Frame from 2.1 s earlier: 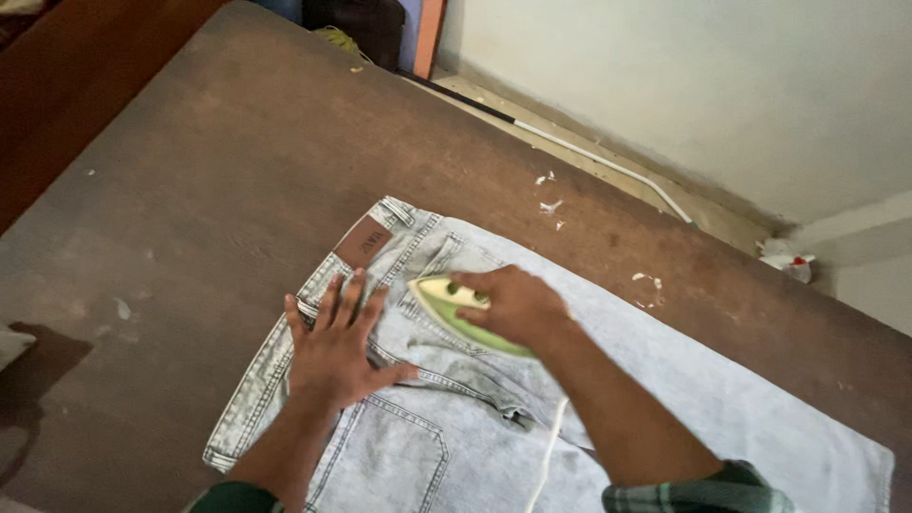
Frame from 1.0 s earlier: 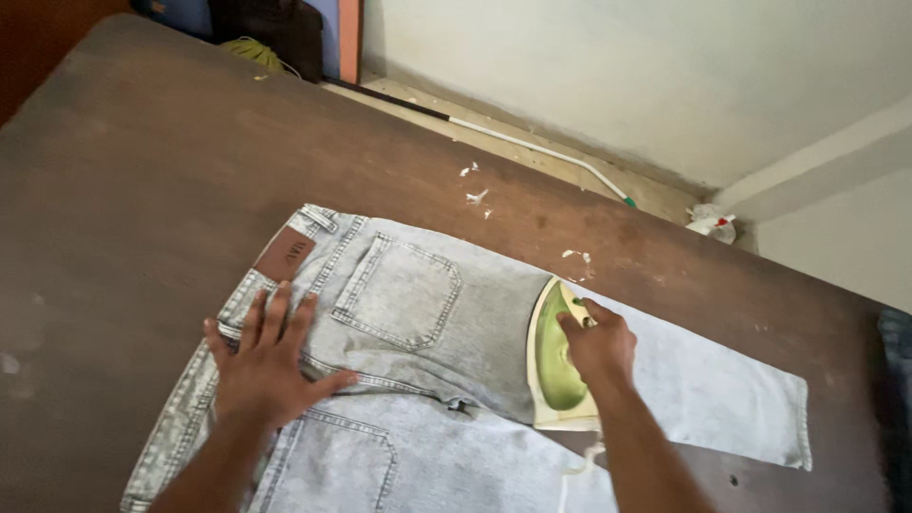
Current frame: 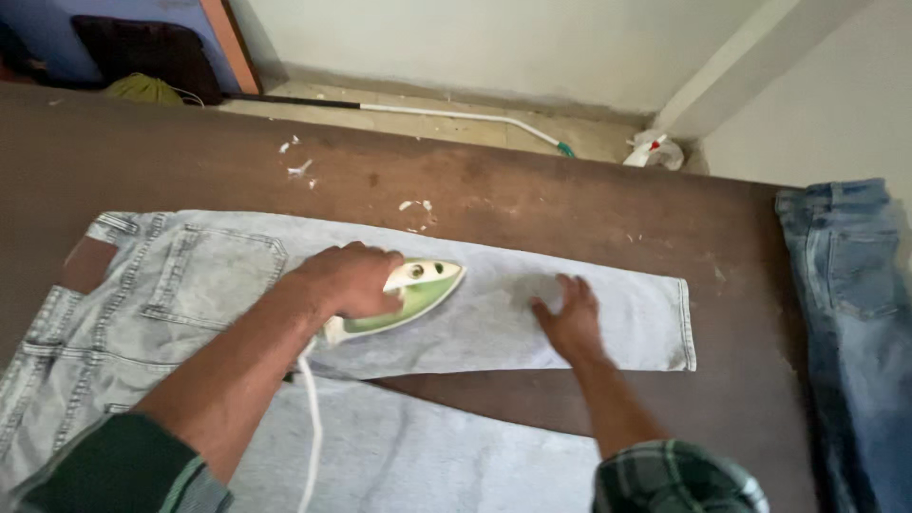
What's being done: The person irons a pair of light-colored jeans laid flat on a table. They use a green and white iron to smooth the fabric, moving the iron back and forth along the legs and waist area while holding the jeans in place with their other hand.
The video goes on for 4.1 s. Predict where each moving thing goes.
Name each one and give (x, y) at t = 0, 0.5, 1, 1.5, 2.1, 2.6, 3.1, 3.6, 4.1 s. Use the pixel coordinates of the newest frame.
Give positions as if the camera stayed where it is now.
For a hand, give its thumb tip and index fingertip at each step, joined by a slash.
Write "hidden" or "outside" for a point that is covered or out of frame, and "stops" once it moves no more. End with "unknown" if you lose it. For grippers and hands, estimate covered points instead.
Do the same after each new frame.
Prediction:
green and white iron: (392, 298) (423, 291) (554, 311) (472, 294) (574, 312) (614, 306) (626, 308) (631, 290) (620, 301)
left hand: (396, 303)/(391, 270) (449, 300)/(427, 271) (589, 335)/(568, 310) (496, 310)/(477, 275) (602, 310)/(567, 285) (624, 307)/(589, 295) (484, 344)/(454, 274) (496, 343)/(467, 275) (498, 344)/(468, 276)
right hand: (533, 303)/(564, 275) (590, 329)/(632, 276) (594, 360)/(643, 279) (581, 359)/(629, 282) (641, 332)/(673, 288) (627, 284)/(620, 283) (607, 306)/(613, 291) (608, 299)/(628, 276) (601, 319)/(617, 298)

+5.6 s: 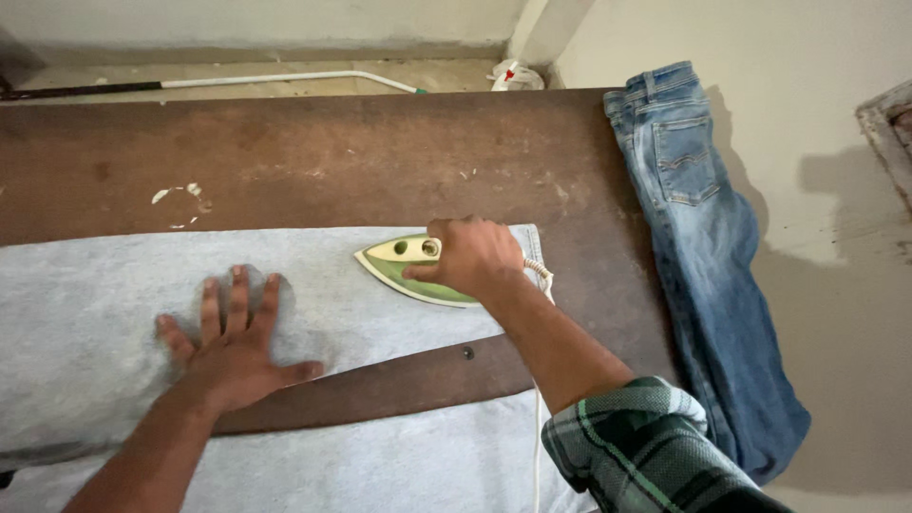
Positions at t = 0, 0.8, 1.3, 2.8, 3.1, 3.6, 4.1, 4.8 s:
green and white iron: (435, 268) (423, 266) (435, 293) (392, 299) (453, 290) (358, 294) (457, 288) (449, 282)
left hand: (322, 370)/(274, 281) (312, 378)/(261, 281) (309, 375)/(261, 279) (308, 374)/(257, 277) (309, 372)/(259, 276) (306, 378)/(254, 278) (282, 389)/(238, 282) (383, 352)/(345, 273)
right hand: (402, 278)/(432, 245) (391, 283)/(422, 253) (411, 321)/(434, 285) (360, 326)/(392, 294) (426, 314)/(455, 286) (322, 316)/(360, 286) (428, 303)/(459, 274) (422, 295)/(450, 263)

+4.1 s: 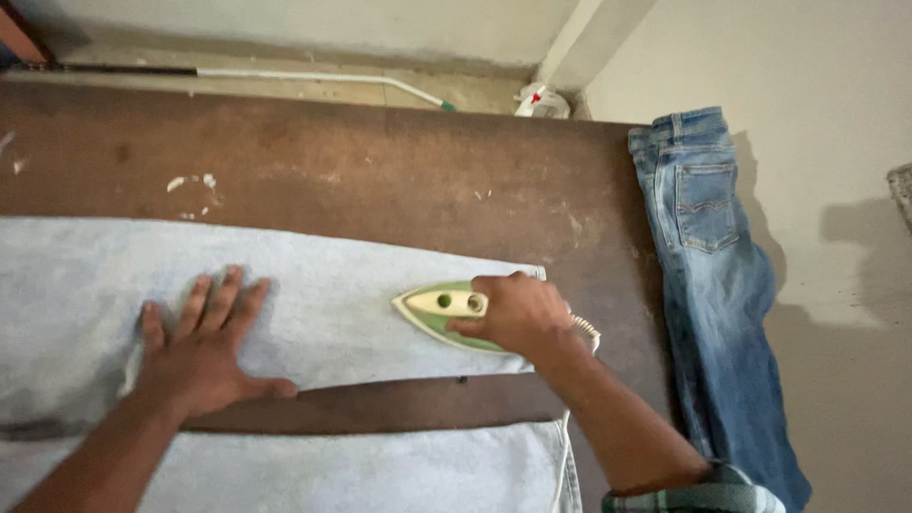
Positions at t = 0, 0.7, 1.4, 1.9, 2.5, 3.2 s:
green and white iron: (477, 315) (470, 308) (462, 316) (420, 317) (475, 306) (461, 320)
left hand: (293, 400)/(263, 289) (397, 372)/(368, 289) (348, 359)/(312, 281) (309, 381)/(284, 278) (321, 379)/(294, 276) (307, 379)/(280, 276)
right hand: (448, 328)/(480, 301) (443, 319)/(472, 289) (440, 334)/(467, 306) (393, 337)/(427, 313) (448, 325)/(476, 305) (433, 336)/(464, 313)

